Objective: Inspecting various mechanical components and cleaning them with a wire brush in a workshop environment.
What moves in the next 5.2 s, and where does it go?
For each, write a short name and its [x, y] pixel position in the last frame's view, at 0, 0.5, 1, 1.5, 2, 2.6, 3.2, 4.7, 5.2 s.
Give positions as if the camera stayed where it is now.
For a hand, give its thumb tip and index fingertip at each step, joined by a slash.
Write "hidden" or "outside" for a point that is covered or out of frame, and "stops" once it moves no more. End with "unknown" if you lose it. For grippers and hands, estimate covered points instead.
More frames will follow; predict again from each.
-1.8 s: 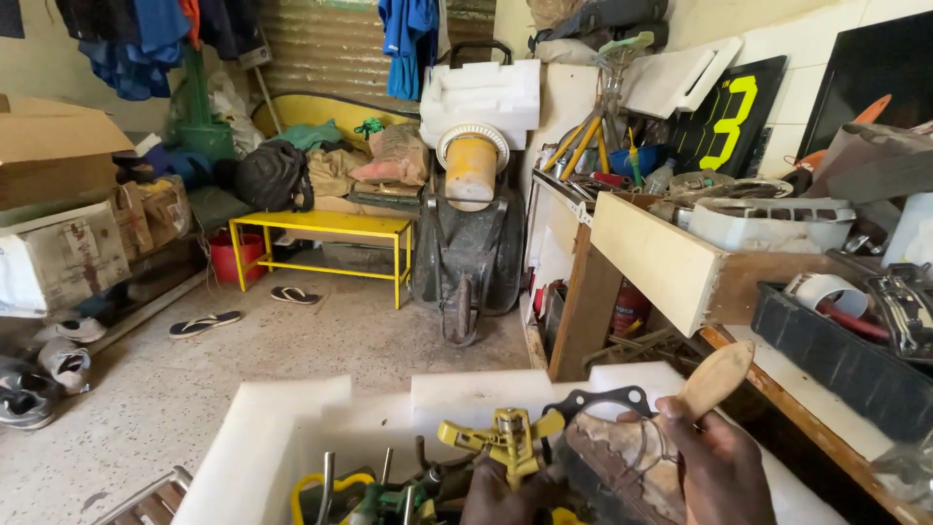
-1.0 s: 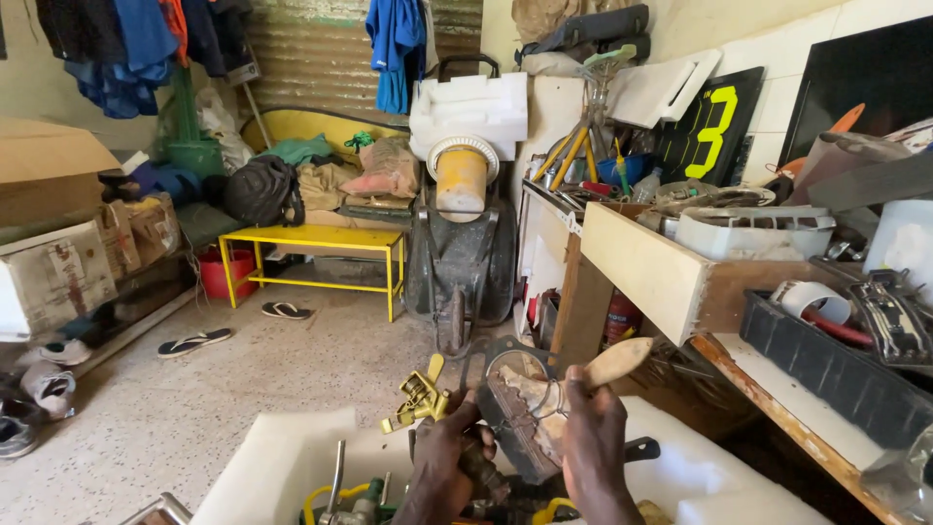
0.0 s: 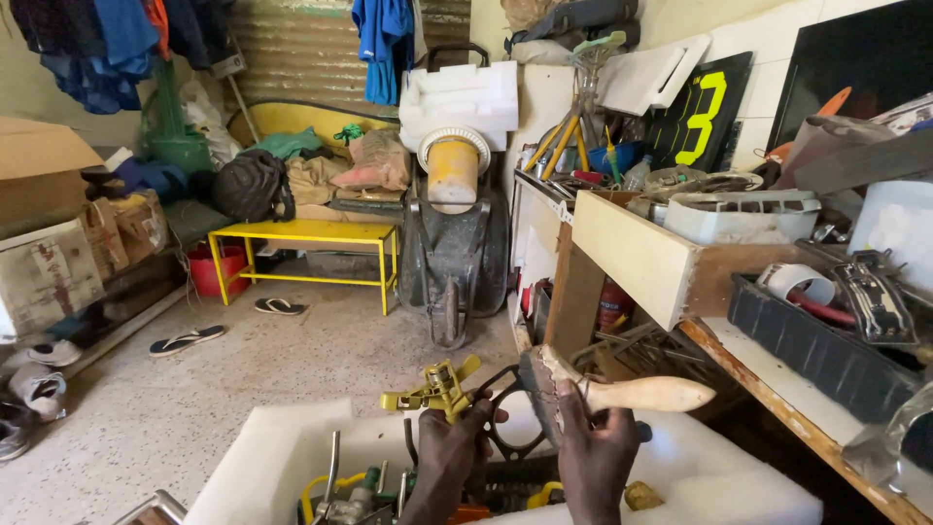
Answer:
wide wooden-handled brush: [577, 395] [531, 405] [570, 400] [557, 404] [540, 403] [645, 415] [633, 420] [586, 414] [591, 423]
black cylinder head gasket: [512, 411] [503, 388] [501, 398] [492, 400] [507, 411] [602, 423] [574, 418] [525, 427] [529, 420]
yellow impact sprinkler head: [437, 391] [439, 388] [428, 390] [417, 395] [432, 383] [561, 368] [530, 375] [475, 400] [481, 402]
left hand: [488, 398]/[495, 397] [486, 401]/[483, 426] [481, 389]/[497, 405] [478, 391]/[494, 407] [498, 401]/[498, 414] [606, 403]/[603, 411] [576, 404]/[575, 405] [520, 432]/[531, 440] [524, 423]/[531, 425]
right hand: [566, 386]/[579, 424] [518, 414]/[523, 388] [554, 401]/[569, 376] [545, 401]/[557, 378] [532, 408]/[541, 385] [637, 408]/[650, 394] [633, 403]/[629, 425] [577, 405]/[583, 434] [589, 409]/[596, 406]

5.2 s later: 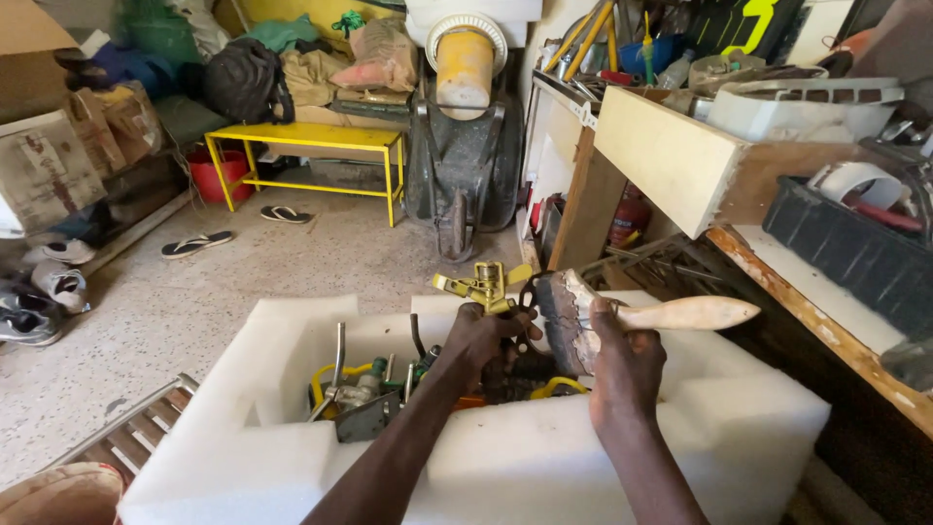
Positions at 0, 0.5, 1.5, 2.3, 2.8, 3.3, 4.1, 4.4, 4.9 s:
wide wooden-handled brush: [598, 318] [588, 328] [596, 324] [581, 324] [591, 325] [559, 325] [543, 316] [517, 323] [558, 317]
black cylinder head gasket: [534, 315] [542, 334] [536, 328] [526, 326] [530, 317] [500, 309] [458, 310] [449, 301] [438, 315]
yellow impact sprinkler head: [485, 287] [498, 297] [497, 313] [519, 372] [519, 372] [519, 372] hidden hidden hidden
left hand: [528, 317]/[535, 320] [527, 326]/[524, 342] [513, 345]/[512, 353] [516, 354]/[485, 310] [533, 314]/[547, 320] [487, 318]/[502, 304] [449, 329]/[456, 315] [440, 329]/[447, 307] [411, 334]/[414, 319]
right hand: [598, 303]/[604, 302] [579, 314]/[582, 318] [595, 311]/[602, 307] [580, 318]/[586, 304] [603, 298]/[590, 296] [553, 315]/[548, 333] [519, 317]/[522, 321] [489, 332]/[503, 342] [543, 318]/[542, 313]

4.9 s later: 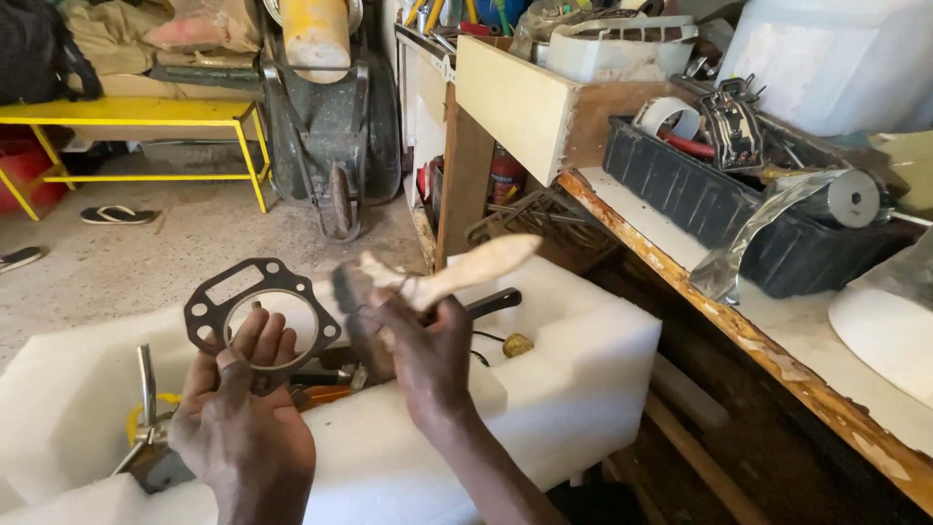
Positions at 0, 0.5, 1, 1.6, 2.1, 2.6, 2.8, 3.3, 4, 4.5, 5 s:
wide wooden-handled brush: [401, 296] [386, 298] [365, 304] [359, 312] [368, 297] [368, 285] [349, 295] [385, 297] [370, 299] [364, 301] [355, 304]
black cylinder head gasket: [264, 318] [306, 313] [267, 305] [266, 316] [251, 325] [277, 322] [266, 322] [267, 326] [242, 301] [260, 285] [261, 293]
left hand: [227, 349]/[232, 329] [287, 335]/[296, 300] [281, 294]/[329, 296] [292, 394]/[182, 320] [169, 333]/[257, 310] [205, 315]/[287, 304] [201, 317]/[271, 318] [186, 326]/[282, 311] [161, 310]/[256, 288] [183, 300]/[277, 289] [185, 305]/[273, 291]
right hand: [381, 301]/[384, 294] [356, 302]/[395, 331] [337, 311]/[363, 339] [330, 327]/[343, 333] [346, 307]/[377, 328] [353, 307]/[373, 309] [330, 323]/[340, 303] [360, 309]/[366, 291] [350, 319]/[364, 321] [349, 318]/[349, 298] [343, 320]/[344, 314]

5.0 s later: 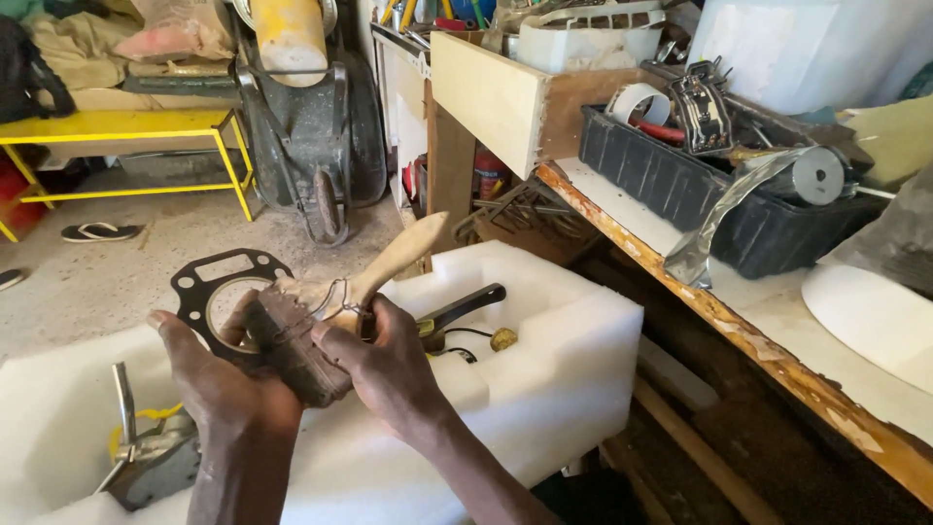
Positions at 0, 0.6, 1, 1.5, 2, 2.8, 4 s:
wide wooden-handled brush: [329, 311] [348, 302] [331, 314] [316, 314] [361, 289] [372, 291] [349, 302]
black cylinder head gasket: [233, 305] [237, 313] [238, 312] [245, 301] [289, 317] [282, 316] [260, 320]
left hand: [153, 322]/[246, 302] [152, 323]/[252, 301] [153, 325]/[249, 312] [173, 302]/[243, 280] [236, 293]/[274, 293] [215, 296]/[267, 306] [195, 300]/[302, 293]
right hand: [318, 328]/[320, 321] [342, 315]/[366, 326] [321, 331]/[328, 329] [307, 338]/[315, 307] [347, 311]/[359, 295] [352, 310]/[368, 313] [315, 323]/[332, 300]

